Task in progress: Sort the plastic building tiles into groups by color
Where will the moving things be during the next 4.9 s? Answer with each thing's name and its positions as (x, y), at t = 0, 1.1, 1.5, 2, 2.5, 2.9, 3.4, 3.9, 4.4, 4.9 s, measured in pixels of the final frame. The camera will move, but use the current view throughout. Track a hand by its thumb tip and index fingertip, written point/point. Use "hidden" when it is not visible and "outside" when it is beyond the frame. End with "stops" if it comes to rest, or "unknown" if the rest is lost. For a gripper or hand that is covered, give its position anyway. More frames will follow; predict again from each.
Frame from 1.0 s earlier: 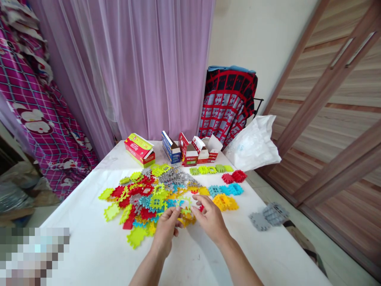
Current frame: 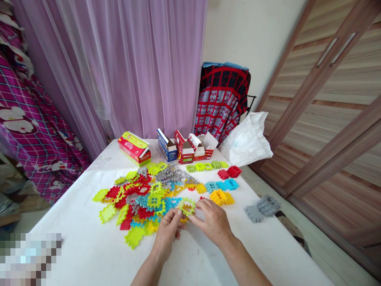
lime green tile with round hole: (187, 207) (191, 167) stops
solid lime green square tile: (101, 195) (101, 195) (101, 195) (101, 195) (101, 195) (101, 195) (101, 195) (100, 196) (131, 185) hidden
left hand: (183, 209)/(183, 215) (173, 206)/(180, 207) (173, 205)/(180, 206) (173, 206)/(180, 206) (174, 206)/(180, 206) (168, 205)/(173, 202) (169, 213)/(173, 212) (107, 189)/(103, 185) (133, 178)/(133, 174) (145, 176)/(143, 173)
right hand: (192, 213)/(195, 210) (191, 169)/(198, 170) (189, 169)/(195, 169) (189, 169)/(196, 170) (199, 170)/(196, 170) (189, 200)/(185, 200) (185, 205)/(181, 204) stops

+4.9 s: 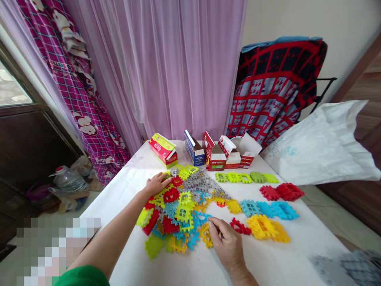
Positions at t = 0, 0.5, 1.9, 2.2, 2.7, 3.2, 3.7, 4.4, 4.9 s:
yellow open frame tile: (206, 234) (206, 234) (206, 234) (206, 234) (206, 234) (206, 234) (213, 250) (250, 273) (250, 281)
left hand: (170, 179)/(168, 175) (193, 168)/(189, 163) (152, 212)/(149, 202) (150, 213)/(148, 203) (154, 215)/(153, 204) (151, 215)/(151, 206) (148, 223)/(148, 213) (148, 225)/(148, 215) (148, 226)/(148, 215)
right hand: (212, 223)/(207, 221) (212, 222)/(206, 220) (217, 222)/(211, 214) (215, 187)/(219, 185) (214, 191)/(213, 189) (225, 240)/(220, 234) (218, 263)/(218, 248) outside/(240, 254) outside/(246, 267)

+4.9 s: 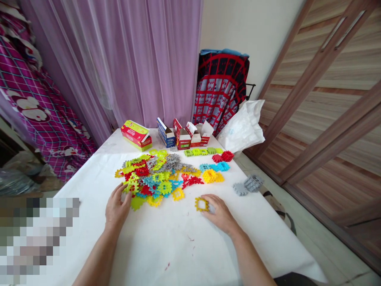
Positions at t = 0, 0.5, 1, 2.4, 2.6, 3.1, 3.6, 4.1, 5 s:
yellow open frame tile: (202, 204) (201, 199) (198, 198) (201, 198) (198, 196) stops
right hand: (205, 211)/(200, 199) (203, 205)/(203, 192) (201, 203)/(198, 191) (200, 201)/(204, 195) (204, 201)/(202, 193) (199, 201)/(200, 190) (198, 200)/(202, 188) (198, 200)/(201, 190) (203, 198)/(202, 196)

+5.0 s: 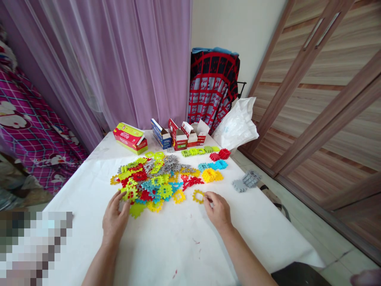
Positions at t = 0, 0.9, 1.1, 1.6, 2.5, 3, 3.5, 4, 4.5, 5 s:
yellow open frame tile: (199, 196) (199, 197) (199, 197) (194, 160) (190, 160) (191, 159) (222, 160) (223, 173) (208, 189) (201, 190)
right hand: (205, 198)/(203, 196) (202, 203)/(202, 195) (202, 203)/(203, 195) (194, 167)/(197, 161) (190, 164)/(194, 162) (193, 161)/(194, 161) (223, 164)/(225, 163) (226, 178)/(226, 177) (212, 196)/(212, 194) (203, 197)/(204, 195)

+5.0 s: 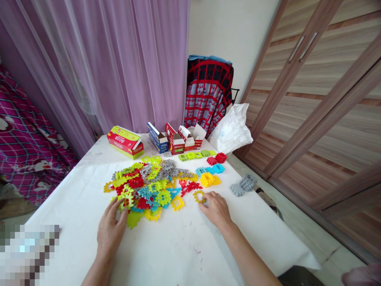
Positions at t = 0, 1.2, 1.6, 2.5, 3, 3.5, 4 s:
red triangular tile: (193, 186) hidden hidden (182, 186) (199, 196) (199, 196) (176, 169)
right hand: (202, 204)/(203, 202) (189, 191)/(183, 190) (195, 189)/(192, 188) (193, 184)/(191, 187) (187, 178)/(186, 178) (194, 185)/(196, 182) (186, 172)/(186, 173)

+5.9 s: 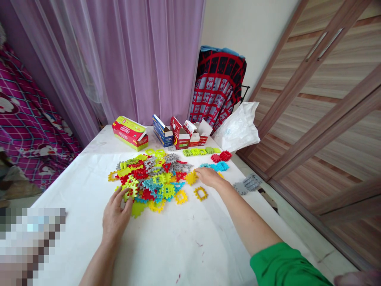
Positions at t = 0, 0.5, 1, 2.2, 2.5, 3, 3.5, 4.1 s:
yellow open frame tile: (201, 193) hidden hidden (200, 193) (201, 193) (190, 191) stops
solid yellow square tile: (192, 177) (189, 178) (188, 180) (201, 190) (200, 191) (190, 188) (201, 186) (199, 189)
right hand: (199, 173)/(196, 174) (190, 183)/(191, 179) (190, 184)/(190, 181) (204, 195)/(207, 191) (202, 198)/(205, 193) (191, 194)/(194, 188) (200, 192)/(204, 188) (196, 179)/(194, 177)

